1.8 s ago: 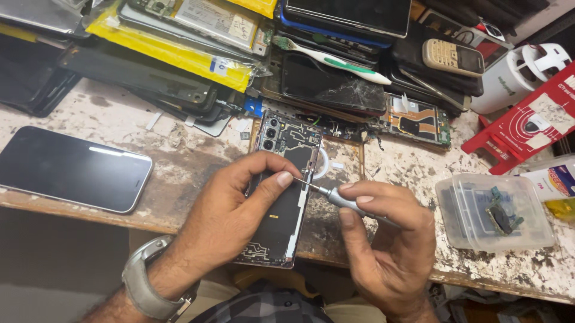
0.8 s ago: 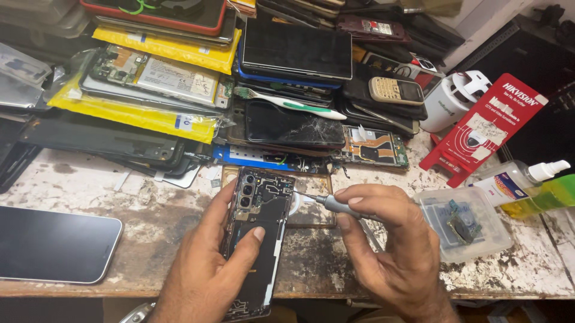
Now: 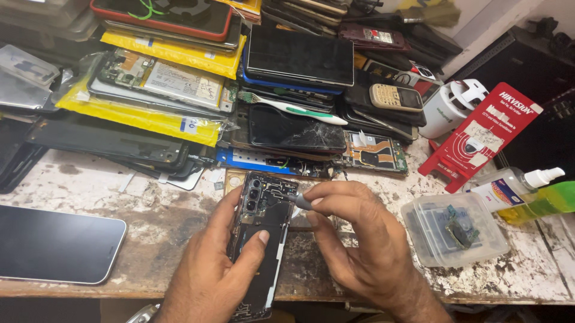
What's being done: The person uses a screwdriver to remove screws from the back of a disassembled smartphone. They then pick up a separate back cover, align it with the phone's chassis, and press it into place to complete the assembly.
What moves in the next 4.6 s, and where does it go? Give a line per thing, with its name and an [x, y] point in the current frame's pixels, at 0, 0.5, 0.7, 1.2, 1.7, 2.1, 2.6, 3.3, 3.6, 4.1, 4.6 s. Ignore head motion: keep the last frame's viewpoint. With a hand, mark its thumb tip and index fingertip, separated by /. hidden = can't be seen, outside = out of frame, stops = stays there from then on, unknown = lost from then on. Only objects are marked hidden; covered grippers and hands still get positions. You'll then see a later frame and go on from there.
disassembled smartphone with exposed back: [261, 246] [257, 250] [255, 251] [255, 255] [253, 258] [252, 262] [254, 272] [234, 273] [225, 240] [250, 229] [278, 232]
silver precision screwdriver: [307, 204] [304, 200] [304, 201] [306, 198] [292, 210] [290, 212] [331, 208] [383, 203] [395, 231] [400, 227] [346, 224]
left hand: [261, 238]/[246, 190] [258, 242]/[240, 191] [257, 241]/[239, 189] [257, 244]/[238, 193] [257, 248]/[238, 195] [255, 251]/[233, 197] [260, 259]/[237, 204] [234, 257]/[212, 205] [220, 227]/[196, 173] [248, 219]/[245, 191] [286, 224]/[293, 208]
right hand: [311, 222]/[319, 202] [306, 219]/[301, 184] [299, 216]/[292, 186] [299, 208]/[297, 181] [294, 225]/[289, 197] [286, 223]/[277, 196] [288, 231]/[288, 205] [365, 208]/[377, 186] [390, 234]/[400, 220] [391, 229]/[402, 216] [346, 230]/[366, 211]

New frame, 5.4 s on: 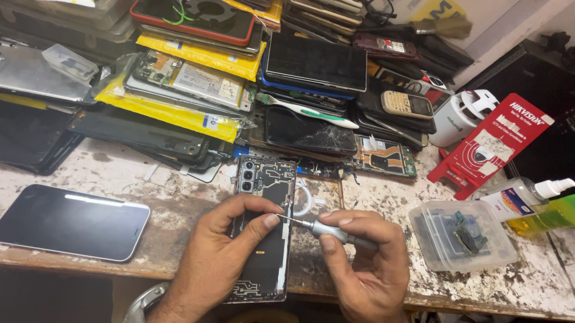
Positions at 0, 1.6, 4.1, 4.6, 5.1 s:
disassembled smartphone with exposed back: [261, 230] [258, 232] [299, 152] [279, 164] [257, 176]
silver precision screwdriver: [331, 231] [288, 205] hidden hidden hidden
left hand: [273, 222]/[276, 215] [262, 228]/[235, 149] [271, 185]/[246, 127] unknown
right hand: [328, 238]/[349, 224] [289, 221]/[296, 198] unknown

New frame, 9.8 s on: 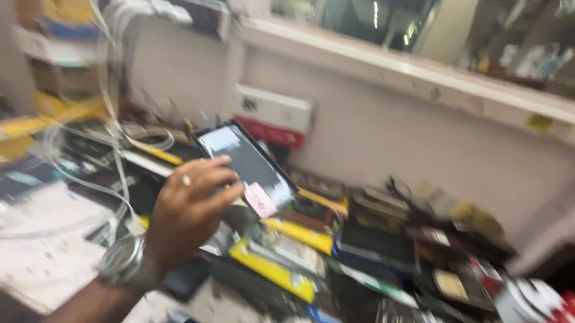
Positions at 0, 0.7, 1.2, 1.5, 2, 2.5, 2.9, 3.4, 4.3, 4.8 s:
black-rimmed translucent phone case: [246, 169] outside outside outside outside outside outside outside outside outside
phone back cover panel: [246, 169] outside outside outside outside outside outside outside outside outside
small paper slip: [261, 199] outside outside outside outside outside outside outside hidden hidden
left hand: [220, 201]/[234, 189] outside outside outside outside outside outside outside outside outside

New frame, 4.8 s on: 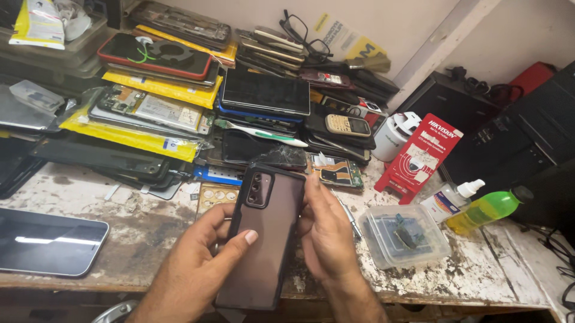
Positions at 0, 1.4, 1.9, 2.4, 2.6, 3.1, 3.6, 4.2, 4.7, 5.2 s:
disassembled smartphone with exposed back: [261, 240] [236, 237] [234, 238] [230, 231] [225, 235] [227, 245] [230, 241] [189, 206] [204, 215] [198, 222]
black-rimmed translucent phone case: [261, 238] [230, 233] [226, 233] [221, 224] [217, 225] [217, 236] [223, 238] [192, 224] [225, 192] [236, 203]
phone back cover panel: [261, 238] [229, 232] [225, 232] [219, 222] [215, 223] [216, 235] [221, 238] [188, 224] [221, 192] [233, 203]
left hand: [251, 238]/[257, 213] [228, 213]/[232, 211] [223, 206]/[231, 194] [207, 203]/[224, 185] [199, 203]/[224, 185] [203, 211]/[226, 193] [187, 212]/[239, 199] [159, 186]/[208, 182] [216, 198]/[223, 187] [222, 217]/[220, 194]
right hand: [310, 181]/[286, 175] [276, 169]/[263, 176] [272, 170]/[254, 175] [263, 197]/[261, 185] [250, 212]/[259, 195] [260, 202]/[258, 199] [255, 177]/[255, 169] [201, 291]/[227, 217] [270, 247]/[265, 200] [294, 229]/[288, 202]

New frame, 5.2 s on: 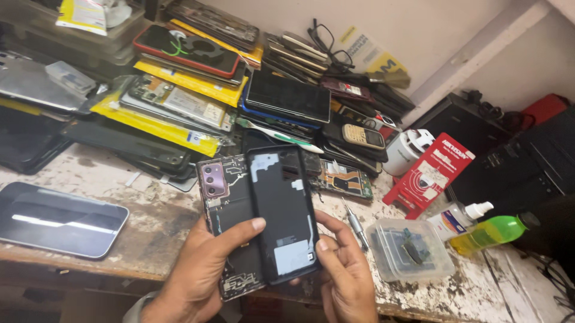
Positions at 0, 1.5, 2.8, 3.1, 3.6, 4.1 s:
disassembled smartphone with exposed back: [232, 226] [252, 257] [264, 262] [263, 262] [261, 265] [251, 261]
black-rimmed translucent phone case: [282, 214] [270, 304] [275, 308] [273, 310] [275, 309] [266, 297]
phone back cover panel: [282, 214] [274, 302] [279, 307] [277, 308] [280, 315] [269, 298]
left hand: [257, 224]/[253, 200] [269, 268]/[274, 243] [273, 300]/[287, 260] [271, 306]/[291, 265] [268, 291]/[280, 254] [255, 252]/[262, 245]
right hand: [319, 241]/[313, 214] [301, 302]/[303, 289] [319, 274]/[310, 269] [318, 276]/[313, 268] [312, 292]/[315, 275] [294, 312]/[294, 303]

